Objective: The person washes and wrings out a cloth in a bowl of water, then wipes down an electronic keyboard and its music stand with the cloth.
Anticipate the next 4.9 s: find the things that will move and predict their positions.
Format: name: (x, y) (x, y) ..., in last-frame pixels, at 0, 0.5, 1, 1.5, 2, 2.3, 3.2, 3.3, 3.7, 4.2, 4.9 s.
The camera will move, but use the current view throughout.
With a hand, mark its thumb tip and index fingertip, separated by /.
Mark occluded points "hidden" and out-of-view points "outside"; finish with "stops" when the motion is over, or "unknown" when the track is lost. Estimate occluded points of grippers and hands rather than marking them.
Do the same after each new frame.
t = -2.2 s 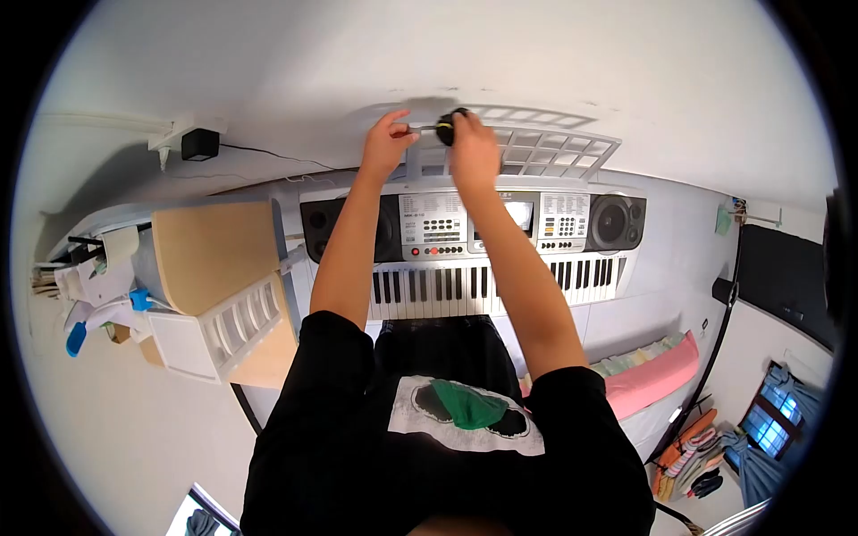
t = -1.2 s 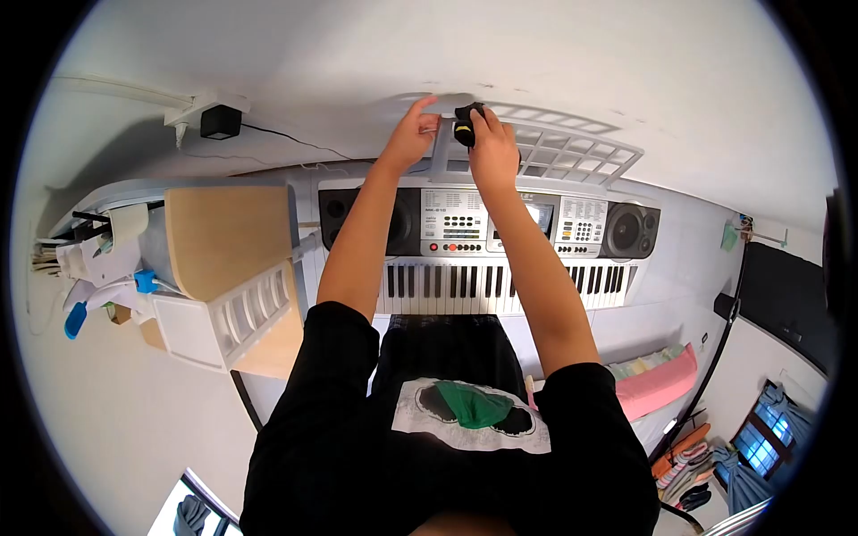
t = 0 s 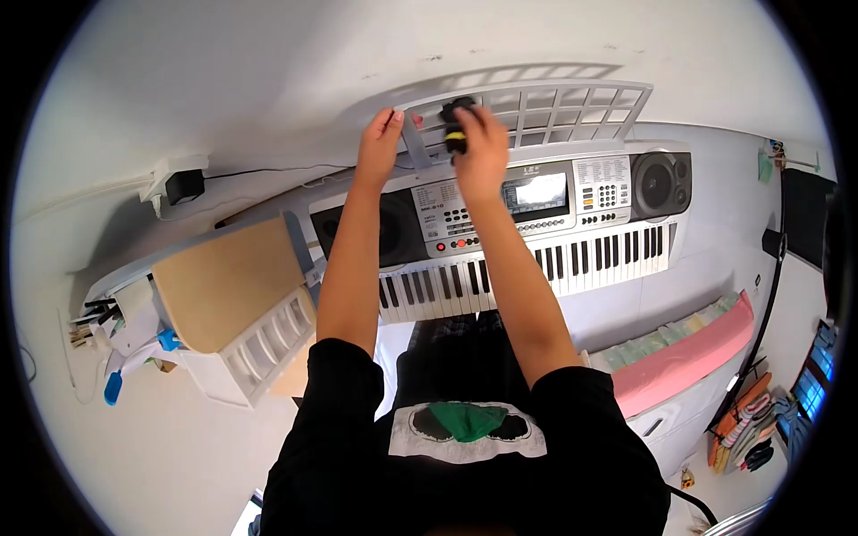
black cloth with yellow trim: (456, 123) (434, 121) (439, 132) (416, 125) (423, 121) (513, 103) (594, 92) (577, 92) (624, 97) (603, 124) (540, 162)
left hand: (401, 109)/(409, 121) (396, 109)/(406, 109) (396, 108)/(406, 116) (396, 111)/(405, 117) (396, 109)/(402, 117) (410, 114)/(410, 117) (416, 120)/(407, 116) (414, 121)/(406, 116) (411, 119)/(400, 111) (414, 118)/(406, 116) (410, 126)/(403, 119)
right hand: (466, 146)/(459, 112) (445, 137)/(438, 110) (451, 147)/(443, 122) (426, 136)/(417, 112) (433, 132)/(429, 109) (512, 118)/(511, 91) (590, 111)/(601, 83) (579, 113)/(586, 84) (619, 113)/(629, 87) (604, 138)/(611, 114) (534, 181)/(556, 139)

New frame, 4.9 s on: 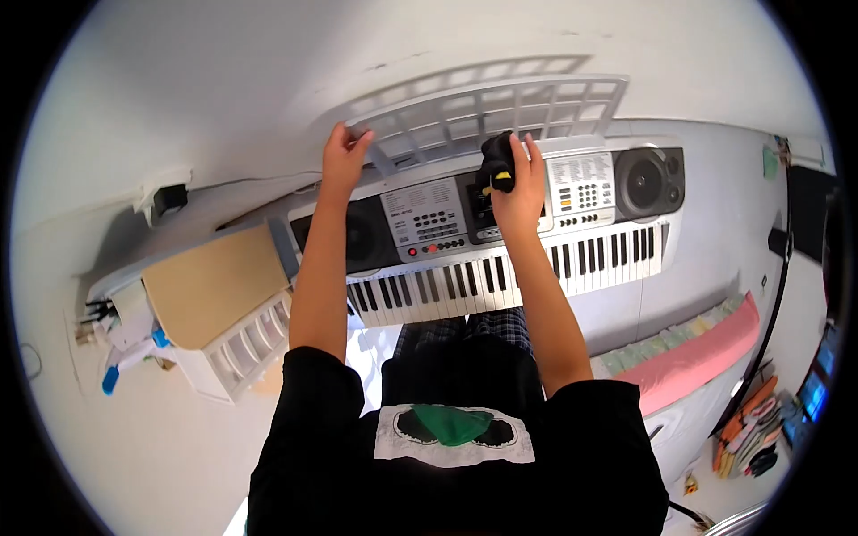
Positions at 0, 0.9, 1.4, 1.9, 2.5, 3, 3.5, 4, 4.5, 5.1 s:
black cloth with yellow trim: (497, 163) (371, 158) (374, 156) (421, 151) (411, 147) (425, 141) (474, 144) (459, 131) (460, 131) (497, 154)
left hand: (368, 134)/(362, 128) (367, 142)/(364, 129) (366, 147)/(366, 132) (374, 147)/(372, 137) (375, 145)/(374, 137) (375, 143)/(373, 136) (395, 122)/(385, 101) (426, 107)/(426, 95) stops
right hand: (494, 183)/(511, 137) (377, 158)/(372, 137) (386, 162)/(376, 140) (431, 172)/(416, 134) (422, 153)/(413, 129) (438, 157)/(427, 131) (482, 159)/(476, 127) (478, 142)/(470, 123) (471, 142)/(465, 123) (500, 168)/(503, 139)

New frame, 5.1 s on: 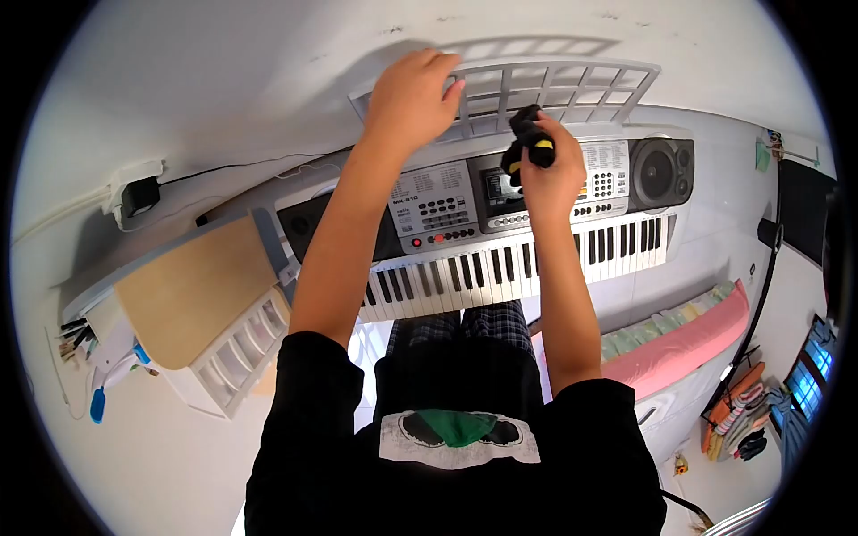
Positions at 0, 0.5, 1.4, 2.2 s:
black cloth with yellow trim: (528, 139) (526, 103) (531, 107) (599, 196)
left hand: (456, 79)/(455, 61) (503, 74)/(500, 61) (501, 75)/(500, 61) (530, 55)/(523, 45)
right hand: (529, 155)/(538, 123) (538, 119)/(535, 99) (539, 121)/(541, 97) (598, 201)/(612, 182)

